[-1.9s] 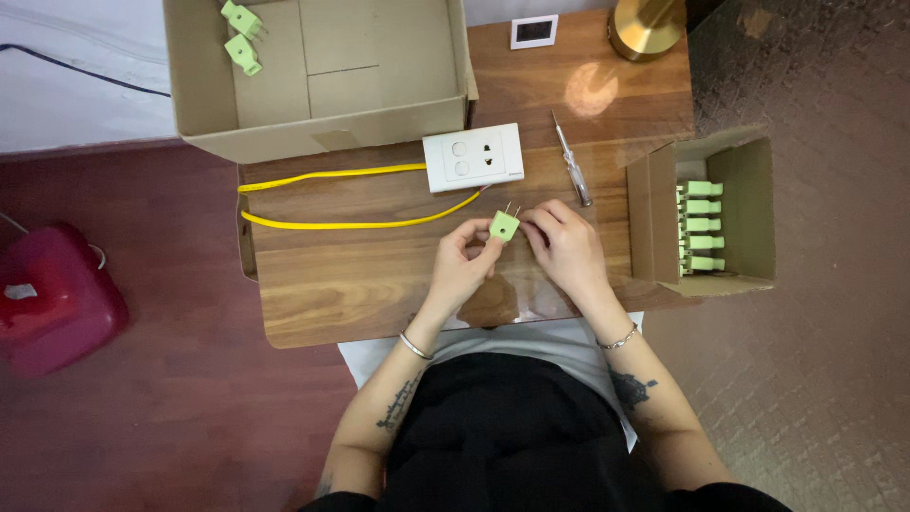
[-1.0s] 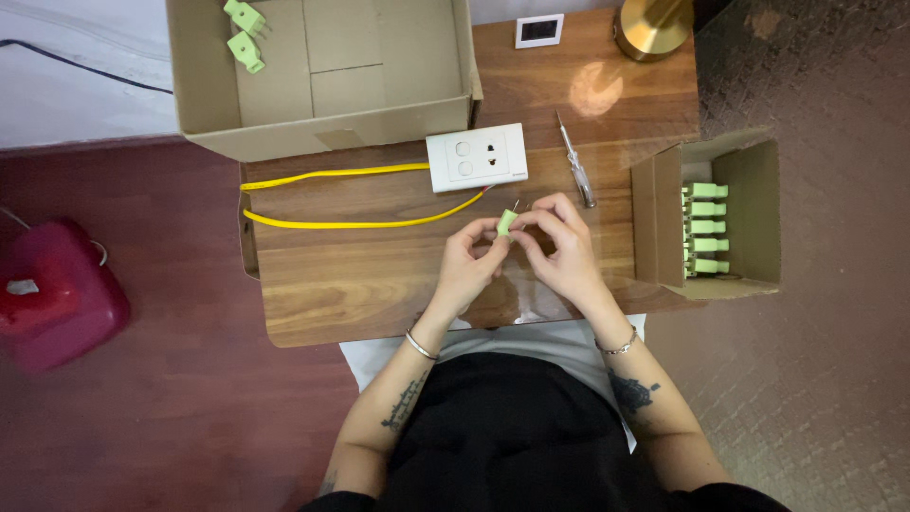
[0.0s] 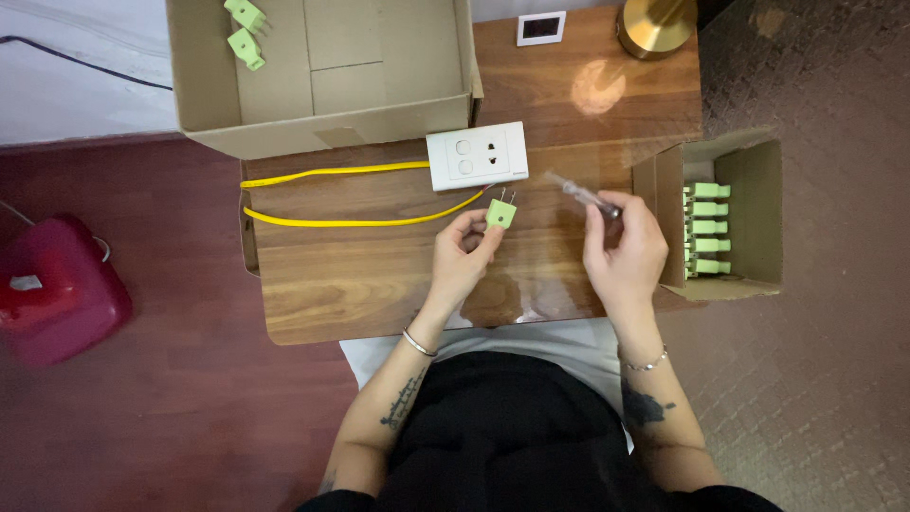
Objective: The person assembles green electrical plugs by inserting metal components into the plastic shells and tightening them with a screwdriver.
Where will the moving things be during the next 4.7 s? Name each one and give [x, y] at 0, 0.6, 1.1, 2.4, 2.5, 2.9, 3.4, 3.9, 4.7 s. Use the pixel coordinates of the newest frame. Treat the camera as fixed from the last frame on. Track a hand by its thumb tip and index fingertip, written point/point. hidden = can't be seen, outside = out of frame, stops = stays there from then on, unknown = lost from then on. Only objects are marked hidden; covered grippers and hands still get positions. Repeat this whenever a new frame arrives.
clear-handled screwdriver: [582, 193] [547, 246] [542, 247] [545, 239] [546, 239] [544, 234] [541, 234] stops
right hand: [594, 207]/[602, 197] [561, 265]/[563, 252] [557, 266]/[556, 254] [557, 247]/[564, 235] [553, 250]/[563, 232] [560, 242]/[561, 226] [553, 243]/[555, 232] [556, 248]/[550, 231] [546, 247]/[557, 244]

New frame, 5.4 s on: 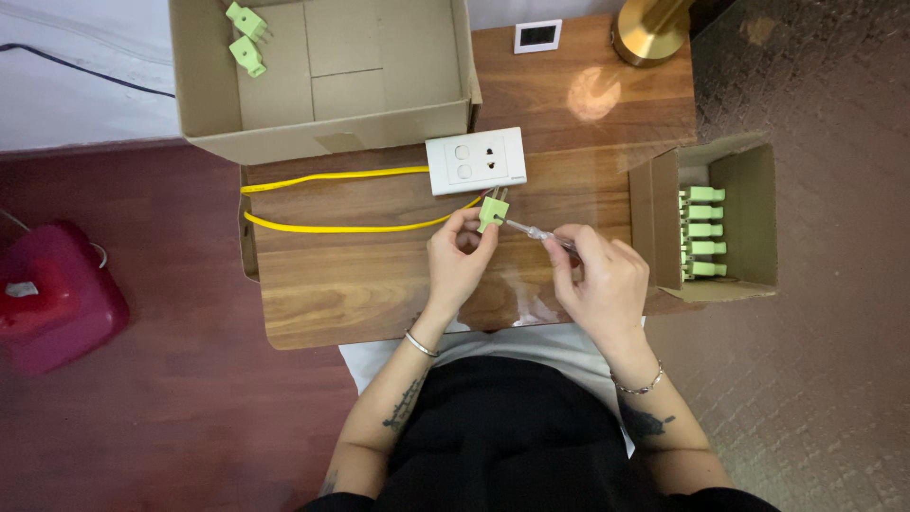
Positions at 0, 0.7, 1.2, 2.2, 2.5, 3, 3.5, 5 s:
green electrical plug: [493, 210] [492, 212] [498, 214] [497, 208] [505, 216] [645, 227] hidden hidden
clear-handled screwdriver: [537, 235] [531, 242] [531, 245] [574, 234] [572, 192] [548, 179] [557, 188] [554, 181]
left hand: [493, 227]/[488, 212] [491, 228]/[489, 213] [496, 232]/[492, 217] [495, 222]/[491, 210] [505, 224]/[501, 215] [646, 234]/[640, 219] [722, 175]/[727, 183] [257, 51]/[235, 24]
right hand: [554, 247]/[559, 241] [535, 252]/[551, 253] [538, 259]/[539, 254] [583, 235]/[588, 238] [578, 211]/[588, 210] [559, 221]/[576, 197] [583, 201]/[591, 192] [587, 193]/[587, 191]

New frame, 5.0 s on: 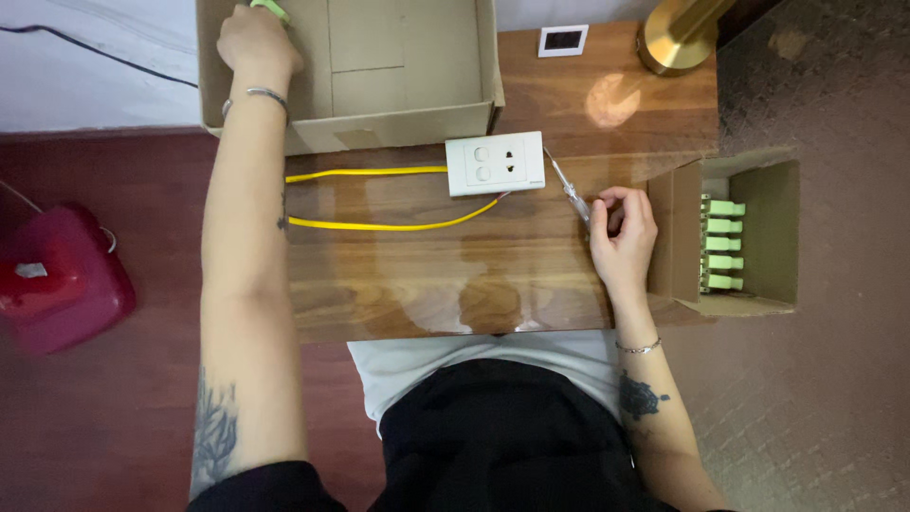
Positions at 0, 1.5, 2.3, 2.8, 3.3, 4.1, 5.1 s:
clear-handled screwdriver: [569, 189] [569, 194] [592, 210] [571, 210] [563, 212] [554, 215] [551, 218]
left hand: [283, 53]/[262, 26] [527, 238]/[526, 232] [538, 236]/[530, 215] [536, 236]/[529, 218] stops
right hand: [601, 202]/[601, 201] [581, 212]/[586, 205] [591, 217]/[606, 213] [546, 209]/[572, 205] [536, 205]/[559, 207] [528, 215]/[543, 211] [534, 224]/[539, 215]

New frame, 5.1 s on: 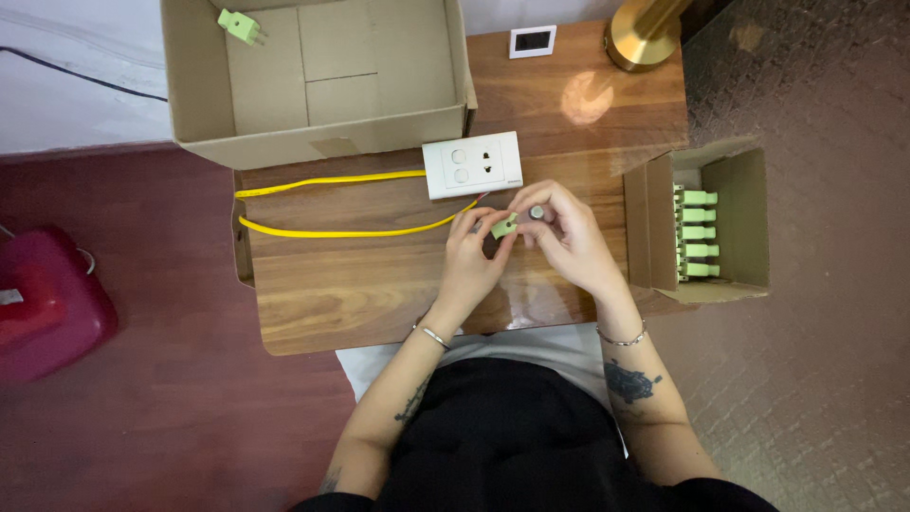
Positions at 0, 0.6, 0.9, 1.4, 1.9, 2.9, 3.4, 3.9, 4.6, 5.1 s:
clear-handled screwdriver: [530, 215] [526, 216] [525, 208] [523, 210] [521, 218] [524, 210] [558, 210] [566, 180] stops
left hand: [512, 237]/[508, 216] [512, 236]/[509, 216] [512, 237]/[507, 217] [511, 237]/[508, 216] [512, 237]/[507, 216] [511, 237]/[508, 216] [512, 237]/[509, 216] [513, 237]/[509, 216] [504, 254]/[510, 229] [501, 255]/[506, 226]
right hand: [515, 222]/[519, 213] [509, 225]/[514, 211] [512, 223]/[510, 187] [521, 214]/[502, 206] [502, 229]/[509, 212] [512, 217]/[511, 205] [555, 208]/[557, 194] [573, 208]/[575, 205] [530, 232]/[525, 218] [515, 253]/[515, 228]

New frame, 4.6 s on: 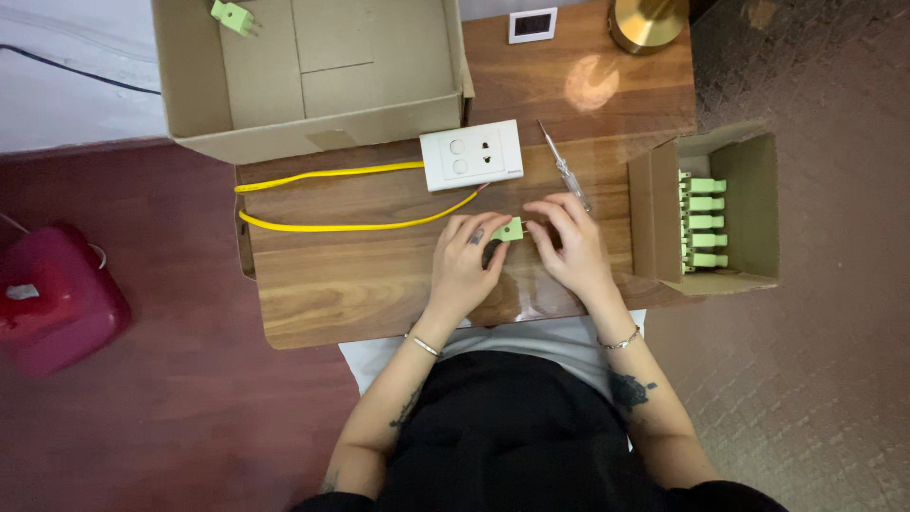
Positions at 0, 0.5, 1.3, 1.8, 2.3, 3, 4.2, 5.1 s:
left hand: [504, 245]/[510, 221] [501, 247]/[505, 218] [500, 251]/[493, 203] [505, 252]/[507, 236] stops
right hand: [530, 223]/[525, 209] [516, 245]/[514, 220] [534, 217]/[537, 193] [534, 217]/[527, 211] [534, 220]/[520, 211] [535, 215]/[526, 206] [531, 229]/[530, 227] [542, 218]/[543, 217]

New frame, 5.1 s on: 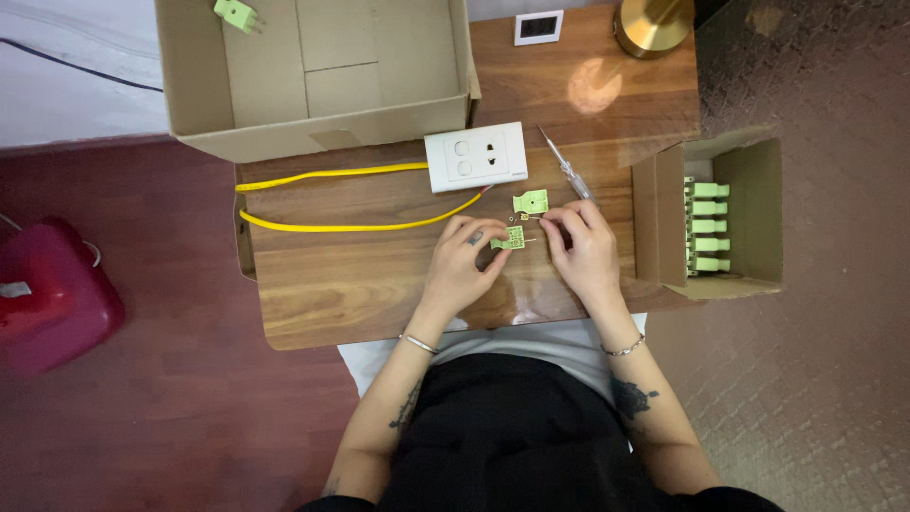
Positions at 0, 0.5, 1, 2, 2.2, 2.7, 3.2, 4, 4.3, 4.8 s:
left hand: [507, 253]/[507, 242] [507, 254]/[506, 242] [507, 253]/[506, 242] [478, 226]/[486, 218] [467, 215]/[474, 200] [481, 237]/[484, 235] [483, 243]/[487, 246] [485, 246]/[485, 248] [488, 245]/[490, 242] [489, 243]/[491, 241]
right hand: [545, 220]/[546, 219] [527, 246]/[528, 241] [530, 243]/[530, 240] [521, 247]/[521, 229] [519, 248]/[520, 228] [518, 253]/[520, 230] [518, 252]/[520, 231] [519, 248]/[521, 229] [536, 231]/[537, 223] [540, 235]/[540, 231]

